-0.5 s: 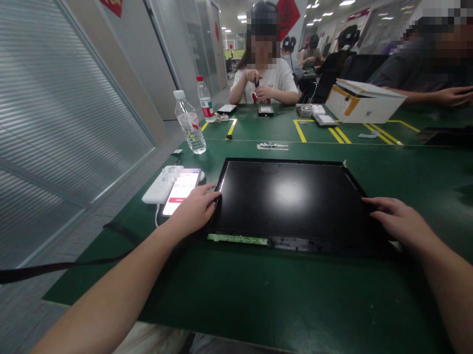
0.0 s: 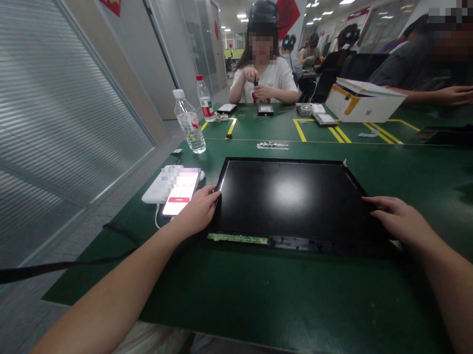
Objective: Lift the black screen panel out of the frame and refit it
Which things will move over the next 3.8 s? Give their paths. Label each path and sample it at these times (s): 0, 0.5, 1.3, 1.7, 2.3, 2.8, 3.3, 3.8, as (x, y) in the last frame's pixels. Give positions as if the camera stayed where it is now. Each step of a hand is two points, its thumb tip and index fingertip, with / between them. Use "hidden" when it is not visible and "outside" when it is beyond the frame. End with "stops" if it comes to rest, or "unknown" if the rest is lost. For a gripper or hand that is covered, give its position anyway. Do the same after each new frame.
left hand: (216, 203)/(224, 195) (213, 202)/(223, 194) (218, 199)/(224, 190) (216, 200)/(219, 196) (214, 194)/(221, 187) (221, 196)/(222, 184) (221, 196)/(215, 182) (231, 203)/(226, 183)

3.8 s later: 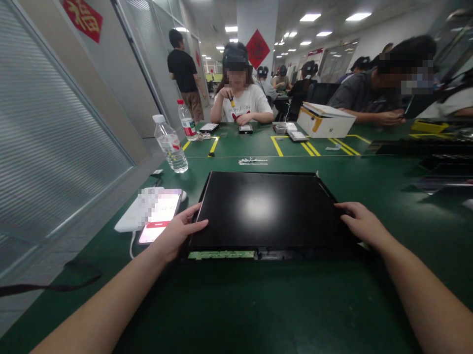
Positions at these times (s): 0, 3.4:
black screen panel: (268, 208) (383, 190)
left hand: (213, 223)/(209, 202) (217, 235)/(226, 224)
right hand: (342, 214)/(332, 207) (387, 209)/(398, 206)

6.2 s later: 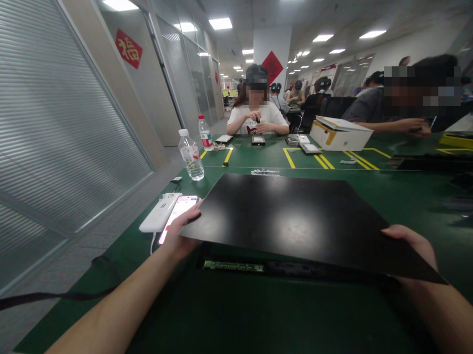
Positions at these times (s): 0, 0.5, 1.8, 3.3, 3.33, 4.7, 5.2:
black screen panel: (294, 218) (265, 214) (280, 218) stops
left hand: (203, 210)/(212, 198) (191, 204)/(199, 192) (220, 218)/(223, 203) (223, 225)/(226, 208) stops
right hand: (379, 233)/(378, 225) (347, 231)/(337, 221) (361, 223)/(356, 217) (356, 226)/(353, 223) stops

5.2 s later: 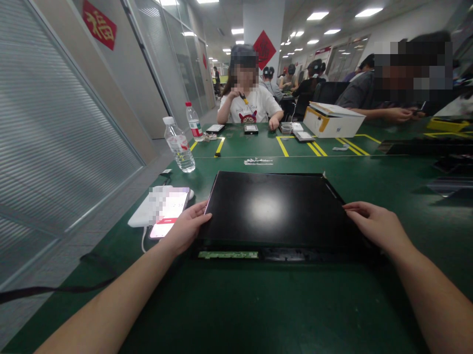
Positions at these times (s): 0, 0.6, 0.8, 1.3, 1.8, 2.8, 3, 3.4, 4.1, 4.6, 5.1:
left hand: (217, 216)/(218, 202) (216, 217)/(217, 202) (216, 217)/(217, 202) (218, 214)/(219, 200) (213, 214)/(213, 201) (214, 221)/(216, 209) (214, 221)/(216, 209) (214, 224)/(218, 208) (217, 246)/(227, 226) (216, 244)/(230, 236) (216, 243)/(230, 240)
right hand: (347, 211)/(342, 210) (348, 212)/(343, 209) (344, 215)/(342, 211) (351, 218)/(342, 213) (355, 219)/(343, 212) (353, 220)/(342, 213) stops

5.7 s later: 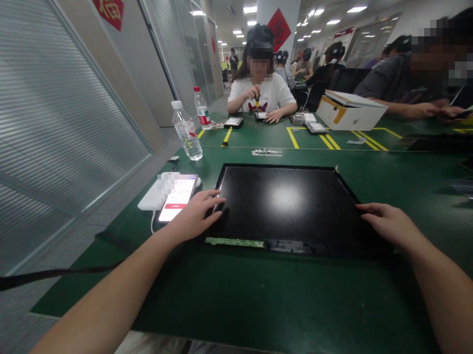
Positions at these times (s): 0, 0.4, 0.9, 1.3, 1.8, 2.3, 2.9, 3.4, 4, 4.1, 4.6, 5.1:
left hand: (221, 212)/(226, 203) (214, 206)/(221, 199) (212, 208)/(221, 198) (210, 208)/(220, 197) (210, 208)/(220, 197) (211, 207)/(219, 192) (211, 207)/(219, 191) (212, 206)/(217, 191) (212, 207)/(219, 190) (212, 207)/(218, 191) (211, 207)/(221, 191) (212, 201)/(213, 182)

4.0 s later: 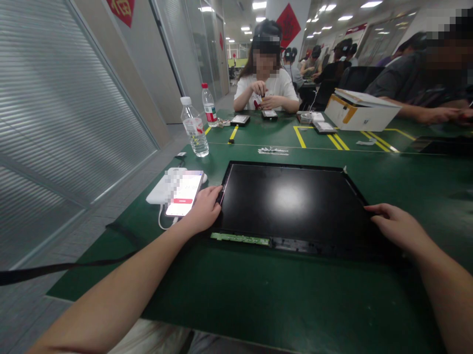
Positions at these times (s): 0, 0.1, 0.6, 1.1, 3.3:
left hand: (218, 203)/(224, 187) (218, 203)/(224, 188) (217, 203)/(227, 188) (218, 197)/(219, 179) (224, 193)/(221, 173)
right hand: (373, 216)/(364, 211) (374, 215)/(364, 212) (373, 215)/(364, 211) (372, 216)/(363, 212) (385, 201)/(381, 195)

